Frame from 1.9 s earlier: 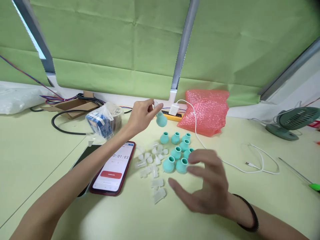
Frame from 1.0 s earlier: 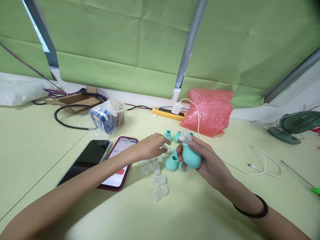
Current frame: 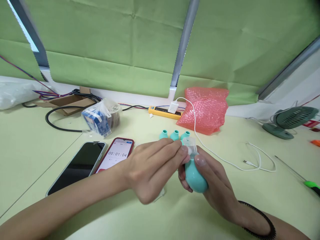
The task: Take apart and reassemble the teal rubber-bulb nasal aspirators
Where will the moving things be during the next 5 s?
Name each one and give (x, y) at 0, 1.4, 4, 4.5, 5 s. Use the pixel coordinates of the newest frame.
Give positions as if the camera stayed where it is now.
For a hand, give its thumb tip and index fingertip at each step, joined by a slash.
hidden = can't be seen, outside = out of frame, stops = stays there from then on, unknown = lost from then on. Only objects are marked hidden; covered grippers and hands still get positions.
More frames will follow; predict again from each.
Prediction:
teal rubber bulb: (195, 177) (180, 173) (197, 146) stops
clear plastic aspirator chamber: (190, 147) (173, 159) hidden hidden hidden
left hand: (183, 165)/(188, 160) (179, 148)/(162, 163) unknown
right hand: (194, 156)/(186, 167) (164, 169)/(171, 174) (186, 197)/(179, 185) (171, 183)/(172, 188) (168, 188)/(165, 192)

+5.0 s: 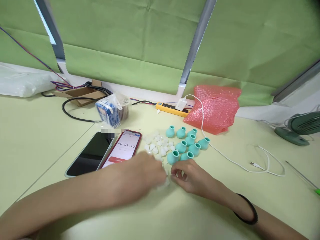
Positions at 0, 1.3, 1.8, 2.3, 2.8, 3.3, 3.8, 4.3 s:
clear plastic aspirator chamber: hidden (174, 182) (169, 178) (169, 180) (169, 180) (169, 180) (174, 183) (176, 185)
left hand: (152, 174)/(156, 175) (175, 184)/(176, 188) (173, 182)/(174, 173) (178, 185)/(178, 190) (177, 184)/(174, 192) (177, 185)/(176, 192) (176, 188)/(183, 175) (177, 190)/(184, 178)
right hand: (175, 177)/(172, 181) (184, 184)/(185, 186) (179, 180)/(177, 181) (180, 182)/(177, 181) (180, 182)/(176, 179) (180, 187)/(177, 185) (173, 190)/(178, 188) (178, 190)/(178, 191)

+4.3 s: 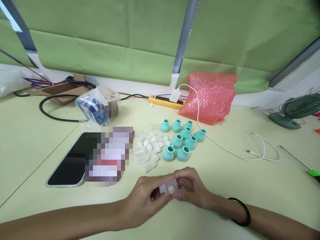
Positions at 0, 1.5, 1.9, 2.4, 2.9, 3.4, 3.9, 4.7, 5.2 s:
teal rubber bulb: (183, 153) (183, 153) (184, 156) (176, 187) (173, 186) (184, 184) (185, 184) (185, 194) (185, 190)
clear plastic aspirator chamber: (170, 188) (165, 176) (162, 181) (165, 186) (165, 181) (165, 181) (167, 182) (169, 198) (168, 191)
left hand: (171, 194)/(178, 179) (162, 181)/(171, 173) (163, 191)/(162, 170) (164, 196)/(171, 183) (162, 192)/(166, 175) (171, 191)/(169, 179) (169, 195)/(167, 181) (168, 202)/(179, 196) (167, 204)/(178, 182)
right hand: (171, 196)/(172, 195) (187, 164)/(202, 171) (179, 156)/(185, 148) (169, 190)/(172, 175) (165, 198)/(163, 183) (178, 185)/(172, 172) (182, 186)/(176, 180) (176, 208)/(177, 191) (172, 206)/(175, 191)

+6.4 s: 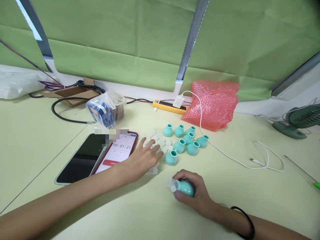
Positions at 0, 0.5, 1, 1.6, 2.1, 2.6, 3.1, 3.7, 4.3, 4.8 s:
white aspirator nozzle tip: hidden hidden (167, 175) (164, 175) (165, 177) (165, 179) (163, 183) (166, 186) (165, 190) (167, 187)
left hand: (144, 160)/(162, 156) (155, 159)/(156, 167) (161, 173)/(165, 176) (164, 179)/(169, 176) (163, 181)/(169, 182) (161, 182)/(168, 184) (166, 192)/(175, 189) (179, 199)/(184, 181) (180, 202)/(185, 189) (170, 196)/(164, 189)
right hand: (175, 194)/(175, 186) (175, 193)/(175, 186) (175, 191)/(176, 185) (174, 189)/(175, 184) (174, 191)/(176, 186) (173, 191)/(176, 188) (175, 196)/(175, 185) (177, 197)/(176, 190) (177, 199)/(178, 196) (179, 198)/(180, 185)

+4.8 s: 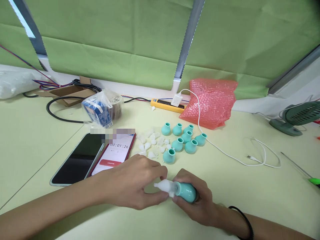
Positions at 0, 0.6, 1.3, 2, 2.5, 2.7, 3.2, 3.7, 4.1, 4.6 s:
teal rubber bulb: (186, 192) (224, 202) (222, 212) (218, 205) (201, 187) (218, 161) (203, 129) (199, 129) stops
teal rubber bulb: (169, 156) (169, 156) (169, 156) (169, 156) (169, 156) (169, 156) (169, 156) (170, 157) (169, 160) (176, 172)
clear plastic aspirator chamber: (173, 189) (189, 197) (187, 208) (188, 210) (191, 188) (217, 153) (213, 124) (203, 123) stops
white aspirator nozzle tip: (163, 186) (175, 195) (173, 205) (175, 210) (185, 188) (215, 146) (219, 121) (205, 119) (206, 119) (207, 121)
left hand: (166, 195)/(161, 188) (174, 209)/(163, 203) (175, 223)/(160, 212) (175, 228)/(161, 213) (184, 208)/(175, 186) (173, 191)/(185, 170) (166, 184)/(184, 166) (163, 186)/(176, 169) (164, 184)/(175, 173) (169, 199)/(181, 183)
right hand: (176, 197)/(177, 183) (211, 213)/(200, 201) outside/(192, 220) (198, 211)/(197, 220) (194, 188)/(190, 182) (212, 158)/(213, 147) (208, 127)/(216, 112) (206, 130)/(199, 123) (209, 128)/(205, 122) (184, 175)/(178, 160)

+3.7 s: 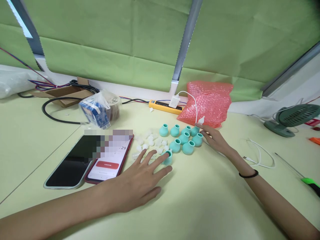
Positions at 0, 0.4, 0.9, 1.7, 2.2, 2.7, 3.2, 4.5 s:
teal rubber bulb: (167, 158) (166, 161) (172, 172) (181, 170) stops
clear plastic aspirator chamber: hidden hidden hidden hidden (151, 170) (159, 157) (163, 171) (172, 185)
left hand: (160, 187)/(173, 170) (161, 185)/(172, 174) (166, 200)/(178, 184) (145, 170)/(154, 170) (147, 168)/(151, 168) (159, 160)/(167, 150) (167, 164)/(173, 159) (177, 189)/(178, 172)
right hand: (203, 131)/(196, 125) (205, 129)/(202, 124) (181, 176)/(175, 161) (184, 174)/(178, 156) (160, 198)/(155, 177) (170, 188)/(160, 178) (176, 190)/(167, 187) (188, 208)/(183, 211)

